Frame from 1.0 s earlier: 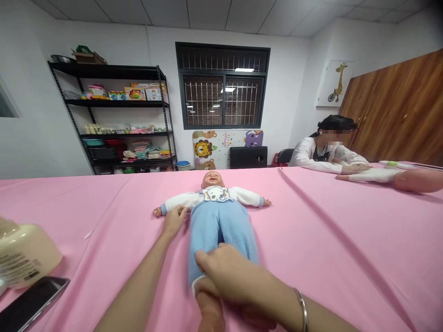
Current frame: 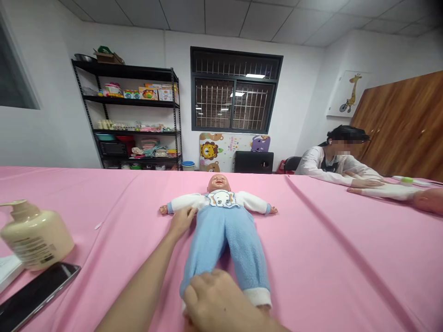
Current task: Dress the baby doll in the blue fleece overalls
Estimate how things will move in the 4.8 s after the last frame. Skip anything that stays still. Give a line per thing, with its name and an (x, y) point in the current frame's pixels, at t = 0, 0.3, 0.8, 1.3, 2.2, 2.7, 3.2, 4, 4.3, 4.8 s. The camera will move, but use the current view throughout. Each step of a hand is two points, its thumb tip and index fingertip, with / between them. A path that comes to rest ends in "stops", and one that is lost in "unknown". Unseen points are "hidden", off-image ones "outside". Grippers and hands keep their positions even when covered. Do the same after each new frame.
left hand: (196, 209)/(196, 216) (196, 209)/(196, 216) (197, 208)/(199, 211) (195, 211)/(198, 202) (196, 207)/(190, 210) (194, 213)/(191, 219) (205, 209)/(210, 207) (203, 211)/(208, 206) (195, 207)/(197, 205) (195, 208)/(196, 202)
right hand: (190, 307)/(198, 305) (232, 322)/(234, 301) (232, 202)/(233, 200) (240, 202)/(239, 198) (245, 204)/(252, 208) (247, 204)/(253, 214) (241, 208)/(233, 201) (243, 199)/(238, 199) (250, 200)/(249, 204) (254, 208)/(258, 199)

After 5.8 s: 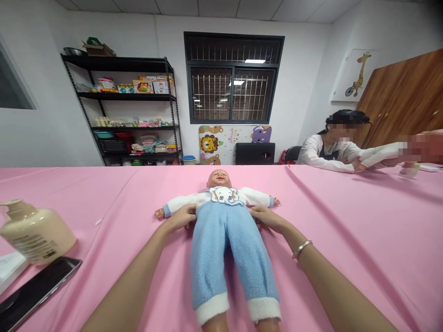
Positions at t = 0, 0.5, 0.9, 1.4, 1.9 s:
left hand: (194, 221)/(200, 218) (191, 208)/(194, 205) (195, 201)/(197, 203) (197, 207)/(198, 208) (196, 207)/(197, 208)
right hand: (246, 210)/(252, 219) (255, 199)/(247, 199) (249, 199)/(244, 199) (229, 217)/(234, 221) (191, 294)/(198, 298)

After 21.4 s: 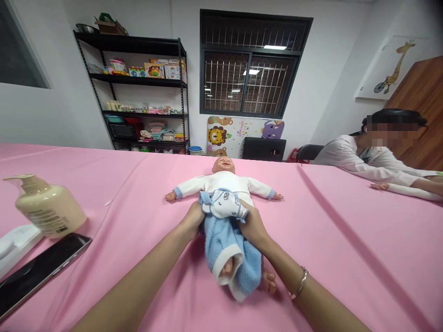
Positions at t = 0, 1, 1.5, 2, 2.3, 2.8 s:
blue fleece overalls: (228, 240) (227, 230) (228, 229) (230, 222) (225, 236) (226, 240)
left hand: (219, 199)/(221, 198) (212, 200)/(202, 215) (229, 214)/(224, 196) (214, 207)/(212, 198) (224, 214)/(217, 177) (226, 240)/(235, 236)
right hand: (236, 214)/(226, 204) (243, 197)/(249, 211) (240, 206)/(235, 202) (258, 190)/(254, 191) (251, 206)/(226, 214) (239, 217)/(244, 195)

